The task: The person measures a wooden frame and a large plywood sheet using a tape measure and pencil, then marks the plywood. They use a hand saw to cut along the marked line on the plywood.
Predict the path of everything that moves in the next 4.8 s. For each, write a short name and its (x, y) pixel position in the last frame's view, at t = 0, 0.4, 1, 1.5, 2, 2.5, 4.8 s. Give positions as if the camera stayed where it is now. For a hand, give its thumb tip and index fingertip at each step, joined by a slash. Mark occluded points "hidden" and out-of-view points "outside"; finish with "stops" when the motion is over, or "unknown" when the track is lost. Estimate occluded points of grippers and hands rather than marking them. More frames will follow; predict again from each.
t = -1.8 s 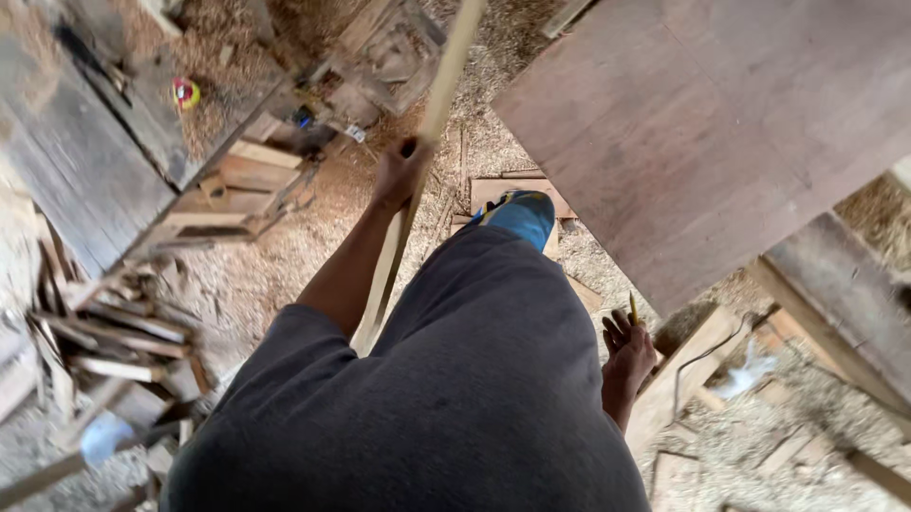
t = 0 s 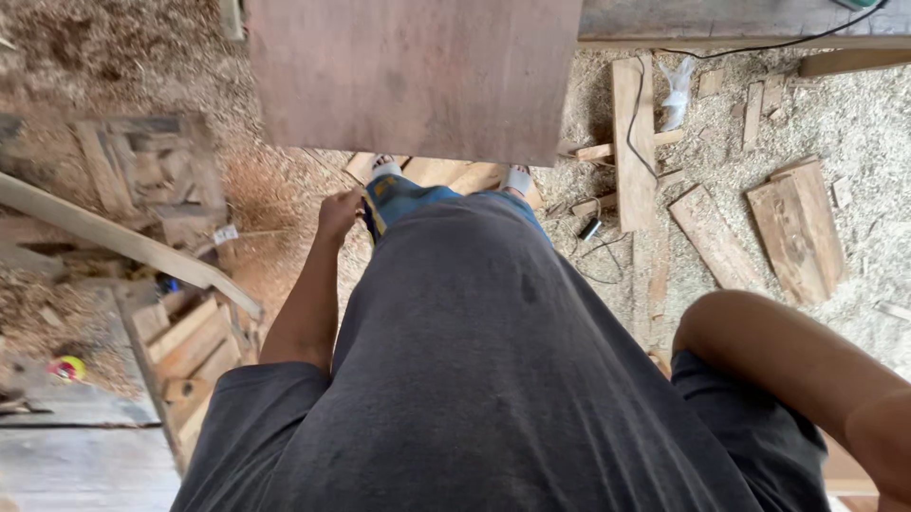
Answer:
large plywood sheet: (413, 68) (449, 77) (481, 18) (467, 32) (501, 169) (468, 138) (436, 54)
left hand: (361, 182)/(364, 195) (443, 135)/(452, 142) (527, 171)/(535, 180) (331, 106)/(320, 106) (387, 188)/(388, 188) (433, 280)/(439, 276) outside
right hand: outside/(865, 483) outside (592, 163)/(564, 163) (535, 155)/(503, 157) (561, 227)/(555, 219) (515, 274)/(508, 271) (577, 185)/(612, 192)

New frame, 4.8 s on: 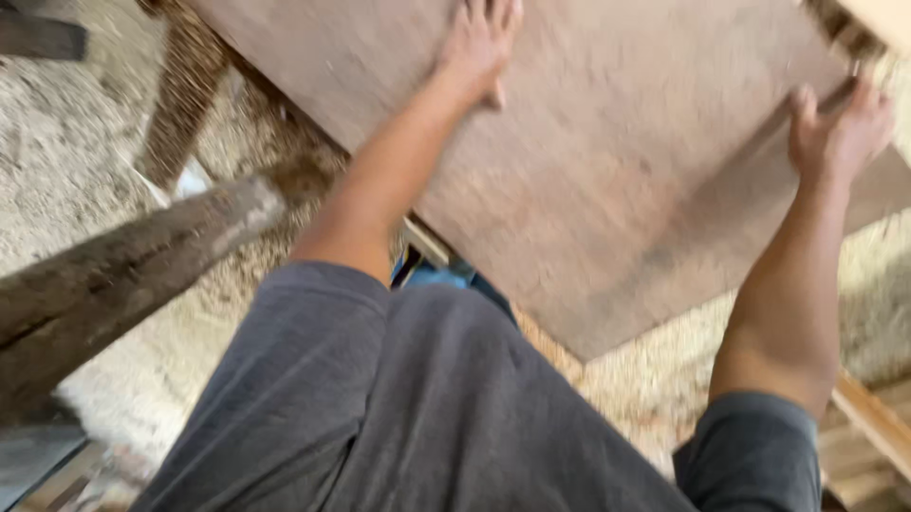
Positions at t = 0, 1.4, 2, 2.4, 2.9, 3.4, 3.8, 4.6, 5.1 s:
large plywood sheet: (555, 135) (475, 4) outside outside outside outside outside (479, 0) outside
hand saw with yellow handle: hidden hidden hidden outside outside (891, 17) (695, 178) (663, 158) (759, 68)
left hand: (497, 87)/(510, 14) outside (638, 70)/outside (643, 67)/outside (638, 64)/outside (635, 69)/outside (748, 10)/outside (745, 10)/outside (749, 8)/outside
right hand: (804, 103)/(870, 72) (576, 335)/(568, 329) (707, 224)/(720, 224) outside outside (814, 173)/(841, 152) (627, 266)/(644, 252) (598, 245)/(622, 235) (690, 135)/(696, 133)

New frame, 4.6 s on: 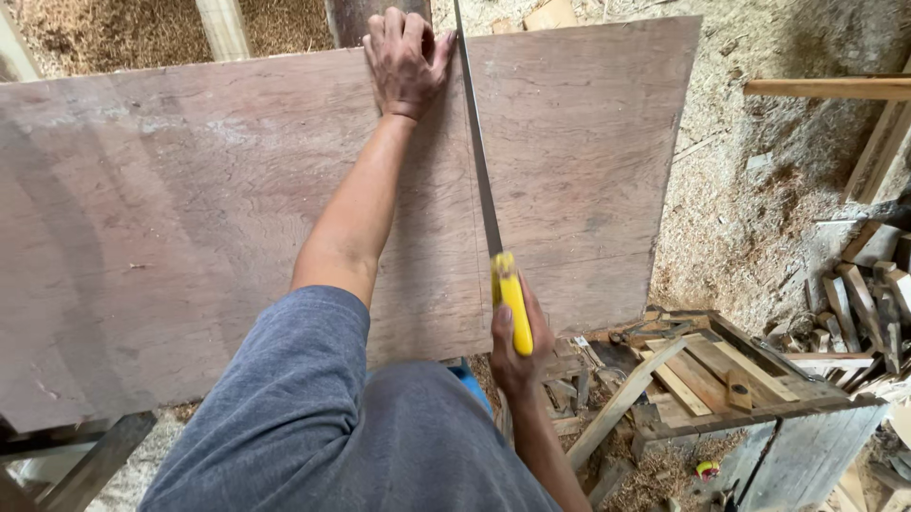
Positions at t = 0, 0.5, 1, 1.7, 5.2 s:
large plywood sheet: (292, 220) (293, 219) (305, 221) (299, 238) (281, 246)
hand saw with yellow handle: (487, 206) (476, 104) (476, 149) (479, 210) (485, 238)
left hand: (447, 32)/(422, 38) (447, 32)/(419, 23) (435, 133)/(411, 84) (437, 139)/(416, 94) (438, 130)/(429, 116)
right hand: (506, 304)/(520, 272) (484, 181)/(489, 170) (483, 227)/(488, 215) (486, 277)/(492, 262) (513, 288)/(514, 282)

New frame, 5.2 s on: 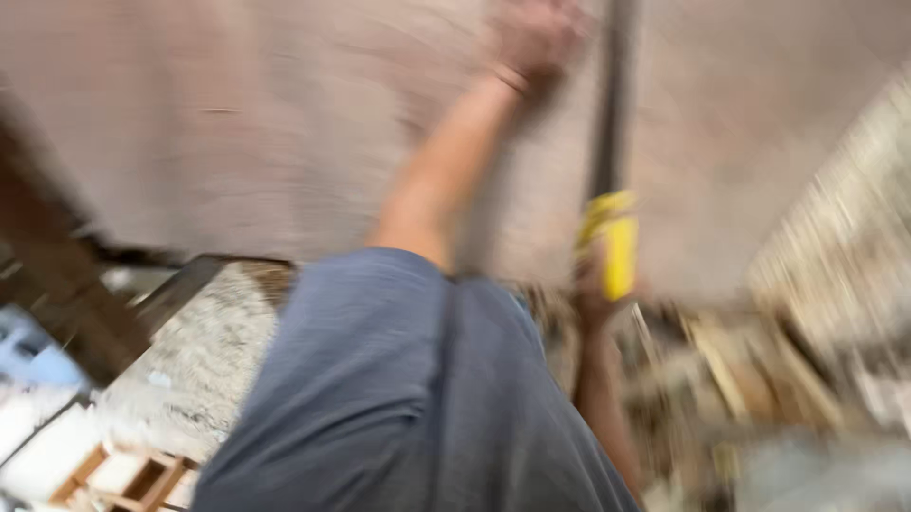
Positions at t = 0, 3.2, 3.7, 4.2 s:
large plywood sheet: (370, 121) hidden (423, 78) (428, 86)
hand saw with yellow handle: (609, 164) (625, 48) (598, 159) (610, 51)
right hand: (624, 229)/(625, 222) (604, 103)/(601, 123) (587, 179)/(585, 193) (586, 111)/(582, 125)

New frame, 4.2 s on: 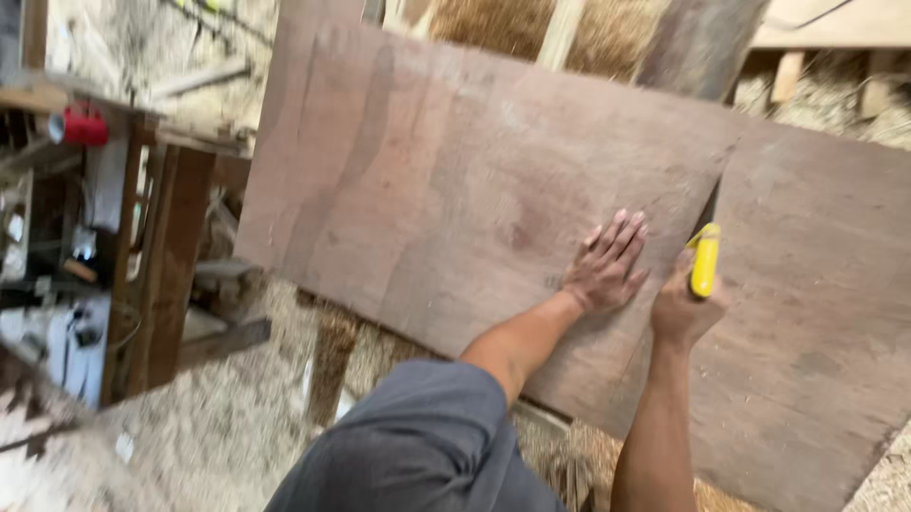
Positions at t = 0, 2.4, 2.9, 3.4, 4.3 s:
large plywood sheet: (541, 220) hidden (480, 257) (491, 235) (497, 225)
hand saw with yellow handle: (706, 230) (660, 343) (636, 386) (609, 456) (623, 396)
right hand: (677, 272)/(671, 285) (633, 355)/(630, 362) (603, 417)/(628, 410) outside (575, 438)/(615, 435)

